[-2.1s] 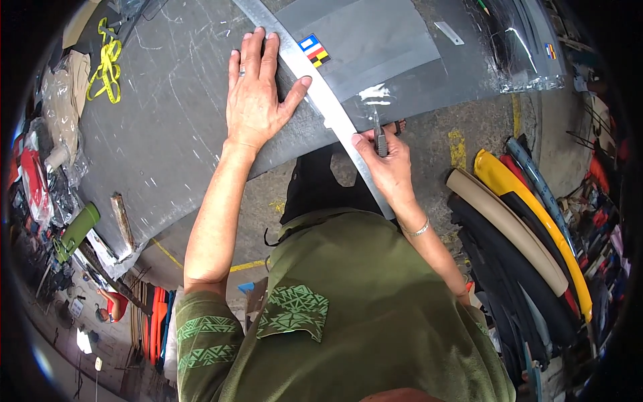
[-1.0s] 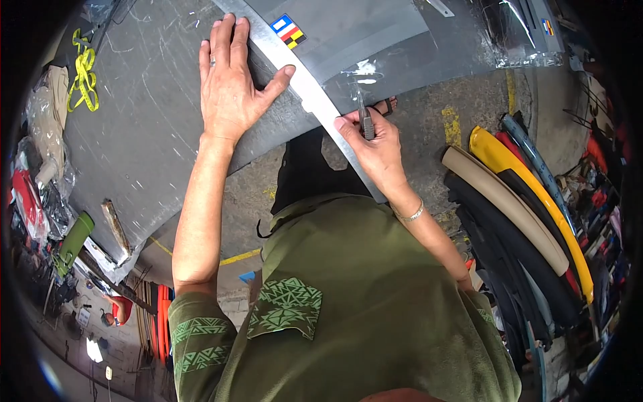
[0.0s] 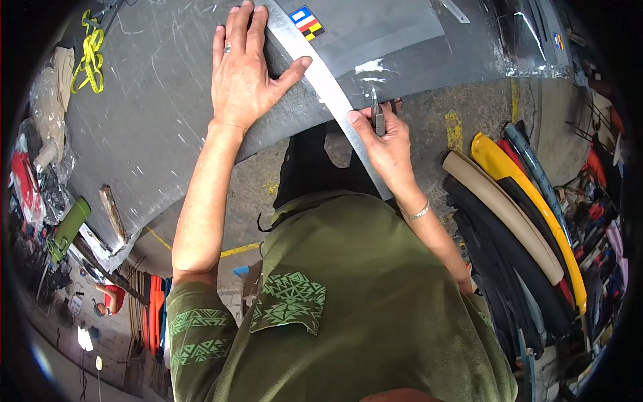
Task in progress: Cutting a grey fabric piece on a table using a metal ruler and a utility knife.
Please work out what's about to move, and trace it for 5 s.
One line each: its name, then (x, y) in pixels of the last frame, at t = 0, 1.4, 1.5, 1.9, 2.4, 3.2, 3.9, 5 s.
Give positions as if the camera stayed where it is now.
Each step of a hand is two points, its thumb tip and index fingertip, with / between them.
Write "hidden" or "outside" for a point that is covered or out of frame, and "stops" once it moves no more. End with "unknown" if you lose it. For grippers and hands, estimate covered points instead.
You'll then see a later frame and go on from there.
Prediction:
utility knife: (379, 117) (380, 118) (381, 119) (380, 118) (379, 117) (383, 111) (350, 93) (403, 94)
right hand: (353, 116)/(360, 119) (356, 113)/(362, 120) (356, 113)/(362, 120) (355, 113)/(362, 120) (355, 114)/(362, 117) (375, 118)/(392, 92) (365, 116)/(358, 77) (399, 110)/(411, 76)

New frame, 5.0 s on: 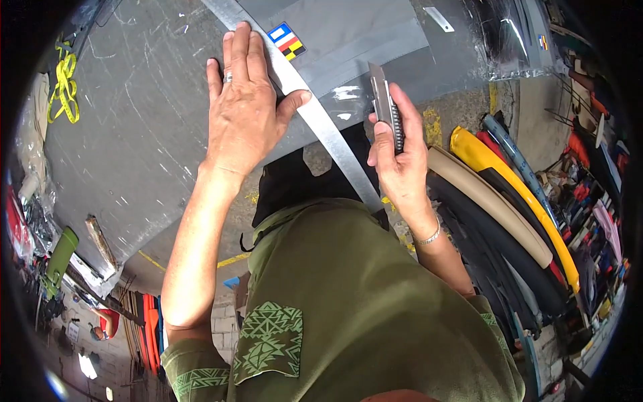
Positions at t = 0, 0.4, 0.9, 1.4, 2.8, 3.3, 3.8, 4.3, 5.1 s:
utility knife: (387, 109) (339, 115) (334, 113) (332, 110) (360, 112) (441, 40) (308, 58) (305, 63) (305, 69)
left hand: (307, 93)/(257, 34) (311, 90)/(258, 33) (319, 91)/(265, 24) (300, 95)/(256, 34) (301, 90)/(255, 34) (303, 88)/(255, 28) (304, 91)/(253, 26) (306, 92)/(256, 22) unknown
right hand: (384, 126)/(396, 89) (354, 137)/(346, 98) (352, 134)/(338, 97) (355, 139)/(336, 97) (365, 134)/(357, 83) (418, 57)/(416, 39) outside outside/(243, 4) outside/(243, 5)

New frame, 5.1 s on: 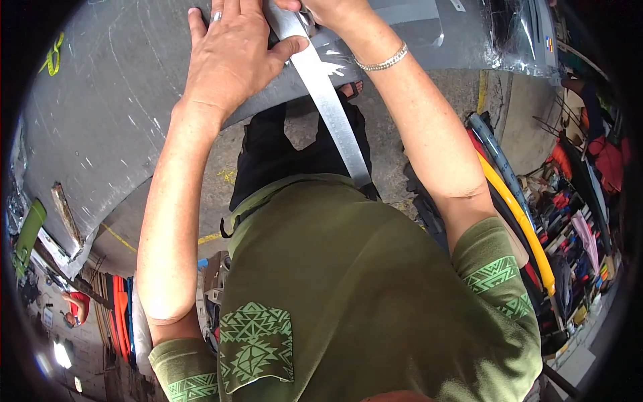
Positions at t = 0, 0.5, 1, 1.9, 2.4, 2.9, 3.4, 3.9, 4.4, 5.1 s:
long metal ruler: (293, 35) (292, 35) (294, 34) (294, 35) (293, 29) (287, 21) (317, 2) outside (404, 0) (289, 4)
utility knife: (306, 17) (304, 19) (303, 21) (300, 16) (481, 44) (440, 100) (412, 136) (431, 136) (430, 126) (356, 114)
grey fabric piece with flag patch: (393, 10) (393, 10) (393, 10) (393, 10) (393, 10) (393, 10) outside (221, 17) outside outside
right hand: outside outside outside outside (525, 58)/(514, 31) (348, 125)/(364, 129) (404, 132)/(407, 127) (425, 125)/(416, 130) (414, 116)/(406, 126) (344, 101)/(354, 105)

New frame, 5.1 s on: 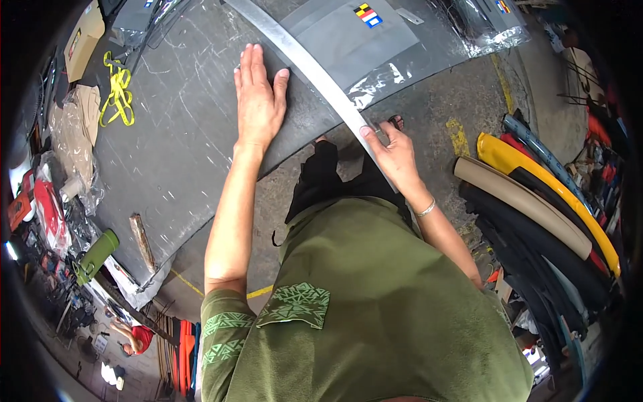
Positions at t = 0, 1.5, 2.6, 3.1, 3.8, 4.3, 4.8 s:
long metal ruler: (307, 65) (314, 78) (295, 60) (296, 60) (298, 61) (303, 63) (307, 68)
utility knife: (382, 138) (357, 137) (368, 142) (367, 143) (367, 141) (366, 137) (361, 134)
left hand: (293, 71)/(261, 46) (315, 81)/(274, 37) (314, 80)/(275, 41) (316, 81)/(276, 40) (317, 80)/(275, 41) (305, 70)/(277, 38) (317, 76)/(281, 37)
right hand: (368, 129)/(380, 131) (357, 143)/(354, 105) stops

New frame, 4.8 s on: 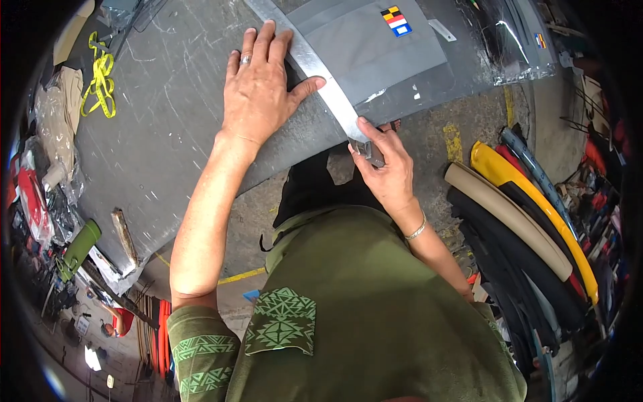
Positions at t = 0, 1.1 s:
utility knife: (364, 150) (335, 50)
right hand: (361, 156)/(366, 120) (347, 66)/(337, 28)

